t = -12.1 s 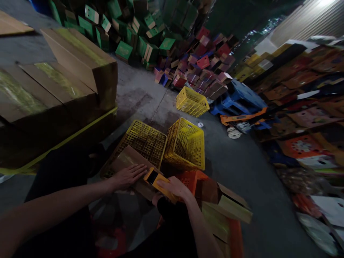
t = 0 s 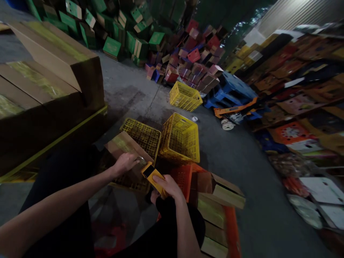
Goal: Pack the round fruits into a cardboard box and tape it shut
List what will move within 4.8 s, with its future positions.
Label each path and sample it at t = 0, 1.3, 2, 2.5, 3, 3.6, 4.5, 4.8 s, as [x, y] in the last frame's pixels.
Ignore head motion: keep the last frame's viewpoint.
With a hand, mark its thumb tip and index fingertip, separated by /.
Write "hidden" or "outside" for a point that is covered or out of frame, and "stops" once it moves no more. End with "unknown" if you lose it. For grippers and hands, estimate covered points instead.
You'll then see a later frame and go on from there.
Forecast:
yellow tape dispenser: [154, 179] [154, 178] [159, 183] [158, 184] [159, 184] [164, 192] [159, 188] [159, 189]
left hand: [139, 160]/[138, 159] [138, 174]/[145, 162] [137, 184]/[145, 161] [132, 187]/[150, 169] [133, 186]/[150, 168] [138, 188]/[151, 169] [139, 193]/[152, 172] [142, 193]/[153, 173]
right hand: [154, 177]/[157, 184] [153, 177]/[155, 184] [158, 181]/[160, 189] [157, 182]/[159, 189] [158, 183]/[160, 190] [165, 189]/[166, 197] [158, 186]/[160, 193] [158, 188]/[160, 195]

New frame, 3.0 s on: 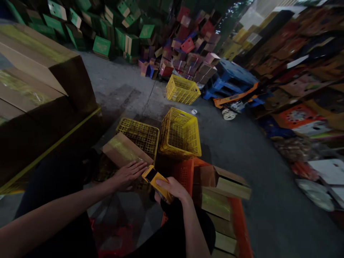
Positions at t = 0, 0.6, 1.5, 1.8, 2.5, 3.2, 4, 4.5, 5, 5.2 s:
yellow tape dispenser: [157, 183] [164, 190] [159, 187] [158, 188] [167, 196] [171, 199] [178, 205] [156, 205] [148, 196] [149, 199]
small brown cardboard box: [127, 156] [127, 157] [127, 157] [128, 157] [128, 158] [130, 160] [127, 174] [124, 186] [111, 188] [112, 187]
left hand: [132, 187]/[147, 167] [137, 188]/[148, 168] [138, 194]/[150, 171] [141, 193]/[151, 172] [143, 196]/[152, 172] [130, 149]/[126, 136] unknown
right hand: [157, 182]/[160, 188] [164, 188]/[166, 196] [158, 184]/[160, 191] [157, 187]/[160, 193] [165, 195]/[168, 202] unknown

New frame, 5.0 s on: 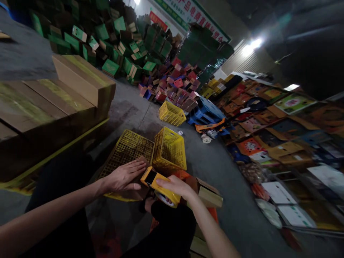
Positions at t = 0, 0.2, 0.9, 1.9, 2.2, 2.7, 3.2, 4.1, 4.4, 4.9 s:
yellow tape dispenser: [160, 186] [161, 188] [167, 193] [173, 201] [170, 202] [167, 202] [168, 204] [159, 203] [161, 193] [131, 166]
small brown cardboard box: [135, 179] [136, 178] [138, 180] [140, 180] [139, 181] [140, 179] [144, 181] [135, 180] [134, 177] [127, 179]
left hand: [139, 188]/[148, 167] [140, 187]/[148, 167] [139, 190]/[147, 168] [140, 198]/[153, 177] [138, 201]/[153, 180] [142, 205]/[158, 181] [146, 209]/[159, 182] [135, 167]/[133, 168] [128, 162]/[130, 171] [123, 150]/[125, 151]
right hand: [157, 181]/[160, 189] [158, 183]/[160, 192] [164, 187]/[167, 197] [169, 196]/[172, 205] [168, 197]/[170, 207] [168, 198]/[166, 208] [170, 204]/[167, 210] [159, 200]/[159, 206] [159, 190]/[161, 196] [125, 164]/[132, 170]

